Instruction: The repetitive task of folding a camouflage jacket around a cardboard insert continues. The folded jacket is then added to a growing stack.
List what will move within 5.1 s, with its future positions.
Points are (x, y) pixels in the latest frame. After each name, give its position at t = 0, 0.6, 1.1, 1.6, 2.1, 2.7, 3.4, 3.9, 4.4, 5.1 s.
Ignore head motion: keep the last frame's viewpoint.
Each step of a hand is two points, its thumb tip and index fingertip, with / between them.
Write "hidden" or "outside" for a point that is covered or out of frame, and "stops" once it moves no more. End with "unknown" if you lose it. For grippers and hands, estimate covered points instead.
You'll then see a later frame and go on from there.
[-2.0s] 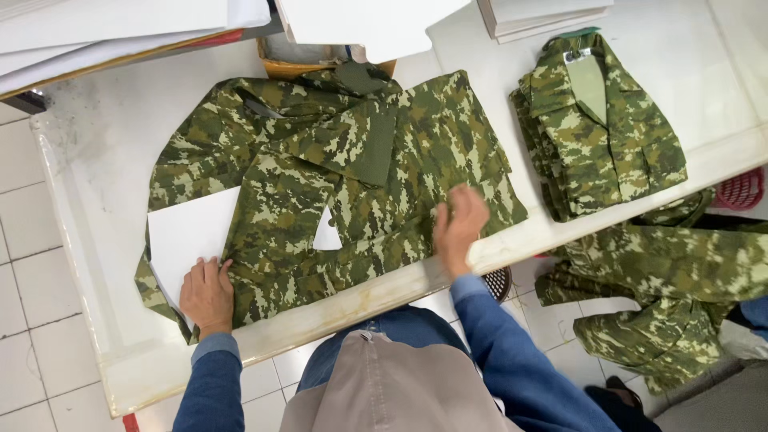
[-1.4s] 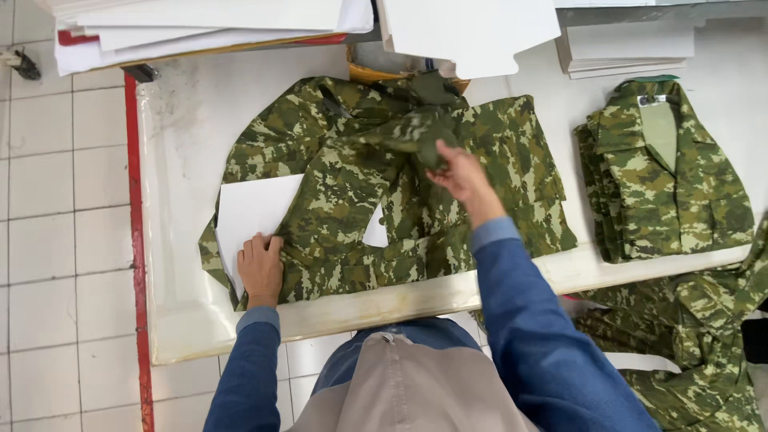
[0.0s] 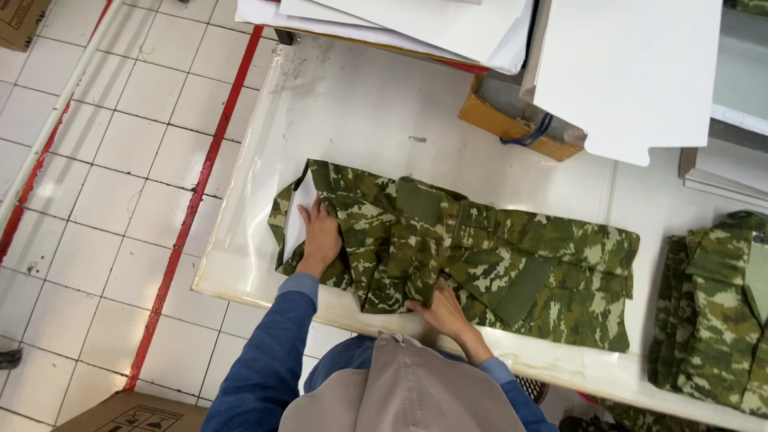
camouflage jacket: (450, 258) (451, 265) (440, 256) (440, 265) (443, 266) (438, 261) (436, 263) (430, 258) (412, 248) (415, 258)
white cardboard insert: (300, 216) (305, 215) (305, 206) (304, 209) (306, 209) (304, 213) (330, 216) (320, 220) stops
left hand: (331, 237)/(333, 230) (385, 243)/(369, 192) (384, 244)/(366, 192) (376, 253)/(367, 193) (372, 246)/(368, 195) (358, 269)/(370, 202) (356, 236)/(350, 244) (351, 235)/(342, 243) (356, 242)/(345, 239) (350, 244)/(339, 247)
right hand: (401, 297)/(429, 315) (438, 332)/(429, 335) (575, 264)/(592, 281) (591, 321)/(625, 348) (590, 368)/(591, 334) (524, 278)/(549, 266) (362, 258)/(373, 258) (357, 256)/(363, 260) (507, 116)/(508, 113) (509, 123)/(513, 118)

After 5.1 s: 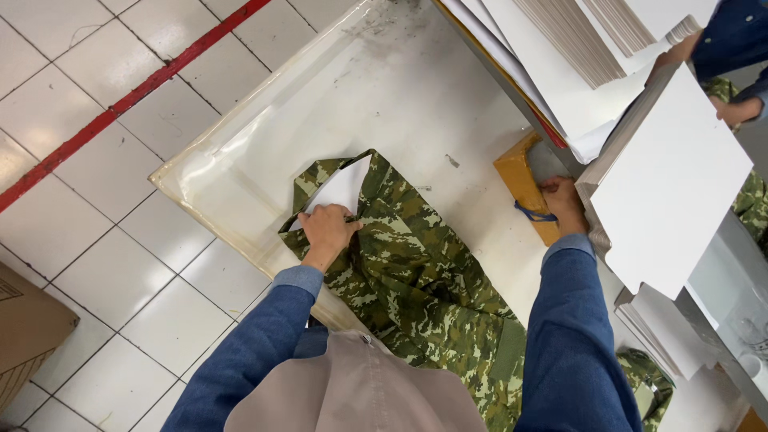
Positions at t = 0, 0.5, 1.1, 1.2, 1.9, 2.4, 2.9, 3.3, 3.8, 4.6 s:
camouflage jacket: (414, 270) (413, 273) (426, 259) (432, 256) (424, 274) (441, 293) (460, 295) (387, 216) (363, 237) (438, 261)
small clear plastic clip: hidden (416, 211) (357, 216) (355, 214) (355, 219) hidden hidden hidden hidden hidden
left hand: (359, 225)/(346, 222) (359, 227)/(350, 222) (354, 227)/(351, 222) (355, 225)/(352, 220) (353, 227)/(351, 226) (441, 277)/(450, 224) (399, 297)/(431, 275) (357, 299)/(363, 288) (330, 317)/(336, 320) (354, 274)/(346, 271)
right hand: (536, 194)/(539, 191) (421, 218)/(426, 206) (366, 211)/(360, 213) (365, 209)/(361, 210) (360, 208)/(368, 215) (555, 367)/(574, 380) (585, 381)/(589, 373) (324, 156)/(348, 147) (456, 274)/(463, 269) (458, 342)/(454, 344)

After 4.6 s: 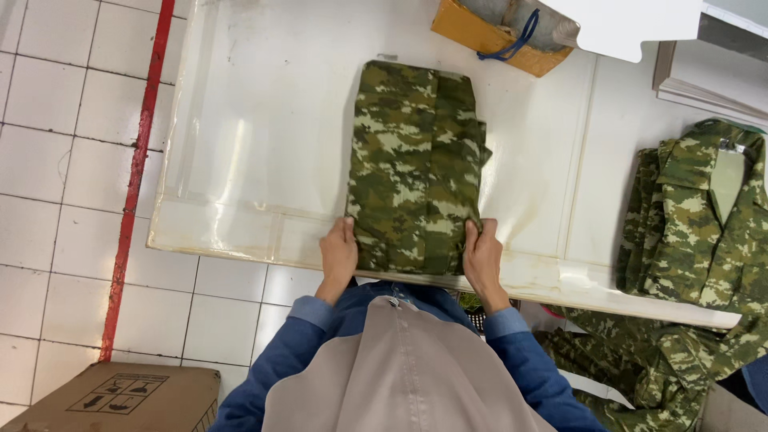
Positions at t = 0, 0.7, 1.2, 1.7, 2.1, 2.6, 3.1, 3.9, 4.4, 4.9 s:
camouflage jacket: (416, 168) (419, 192) (424, 186) (428, 181) (430, 188) (428, 192) (439, 178) (468, 185) (467, 189) (460, 194)
white cardboard insert: hidden hidden hidden hidden (441, 107) (446, 114) (428, 101) (424, 134) (417, 139) (417, 142)
left hand: (349, 227)/(345, 228) (394, 168)/(381, 160) (406, 143)/(399, 141) (385, 113)/(382, 104) (406, 154)/(405, 133) (455, 115)/(415, 130) (390, 135)/(380, 129) (390, 189)/(381, 184) (388, 191)/(382, 188) (388, 194)/(383, 191)
right hand: (475, 229)/(475, 233) (474, 177)/(468, 183) (481, 158)/(482, 168) (477, 142)/(488, 122) (488, 168)/(486, 145) (457, 135)/(463, 140) (469, 107)/(475, 110) (571, 43)/(551, 23) (588, 33)/(571, 22) (572, 43)/(573, 35)

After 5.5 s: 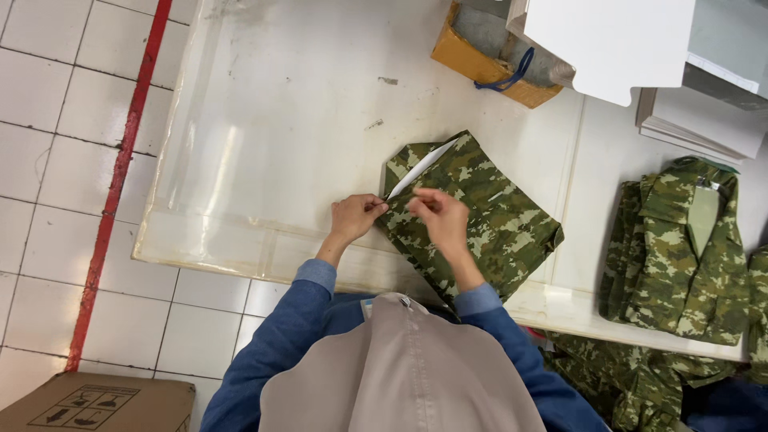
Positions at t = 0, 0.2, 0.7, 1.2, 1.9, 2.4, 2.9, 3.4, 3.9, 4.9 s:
camouflage jacket: (474, 218) (470, 221) (473, 222) (435, 218) (437, 222) (435, 218) (441, 228) (479, 248) (527, 267) (714, 260)
white cardboard insert: (422, 167) (421, 167) (428, 158) (393, 161) (366, 189) hidden hidden hidden hidden hidden
small clear plastic clip: (414, 198) (388, 201) (382, 207) hidden hidden hidden hidden hidden hidden hidden
small clear plastic clip: hidden hidden (493, 194) (463, 187) (422, 142) hidden hidden hidden hidden hidden
left hand: (386, 211)/(384, 211) (384, 212)/(384, 211) (383, 214)/(380, 209) (386, 200)/(372, 184) (410, 153)/(403, 149) (400, 159)/(396, 143) (400, 158)/(395, 158) (435, 141)/(441, 140) (556, 231)/(500, 196) (561, 293)/(563, 292)
right hand: (421, 208)/(420, 197) (396, 205)/(395, 199) (394, 209)/(385, 205) (473, 194)/(470, 183) (429, 151)/(427, 141) (411, 138)/(409, 136) (541, 258)/(550, 256) (531, 324)/(534, 315) (556, 334)/(564, 335) (701, 407)/(696, 412)

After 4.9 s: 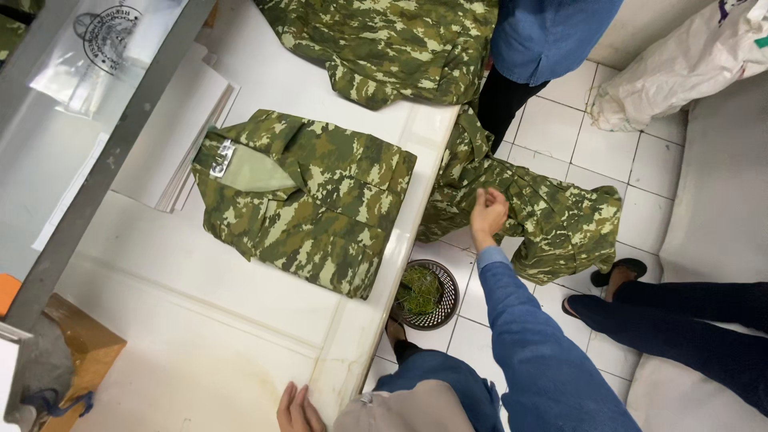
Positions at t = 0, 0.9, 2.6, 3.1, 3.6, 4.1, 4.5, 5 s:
camouflage jacket: (534, 210) (559, 195) outside outside outside outside outside outside
left hand: (300, 401)/(303, 393) outside outside outside outside outside outside outside
right hand: (481, 195)/(488, 195) (683, 230)/(670, 217) outside outside (320, 359)/(342, 337) (328, 350)/(346, 335) outside (154, 421)/(157, 371)

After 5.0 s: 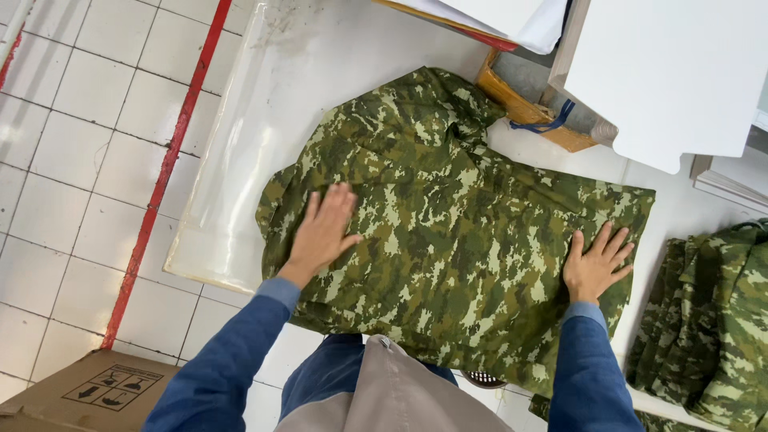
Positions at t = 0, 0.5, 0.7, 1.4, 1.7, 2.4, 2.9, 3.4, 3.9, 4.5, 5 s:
camouflage jacket: (450, 228) (453, 218) (442, 223) (410, 304) (410, 304) (410, 304) (410, 304) (445, 287) (453, 268) (465, 253) (465, 253)
white cardboard insert: hidden hidden hidden (666, 69) (665, 69) (461, 296) (405, 261) (375, 241) (359, 240) (359, 233) (358, 228)
left hand: (367, 245)/(354, 196) (357, 185)/(340, 155) (328, 249)/(311, 207) (294, 289)/(266, 262) (294, 288)/(267, 262) (362, 303)/(371, 291) (317, 228)/(327, 221) (255, 207)/(256, 198) (276, 230)/(246, 202) (306, 235)/(271, 193) (281, 298)/(203, 309)
right hand: (579, 238)/(611, 228) (430, 261)/(451, 228) (546, 289)/(574, 273) (633, 172)/(645, 147) (631, 182)/(634, 159) (384, 344)/(371, 334) (465, 303)/(498, 288) (434, 282)/(445, 281) (420, 276)/(433, 263) (403, 279)/(435, 260) (394, 288)/(412, 257)

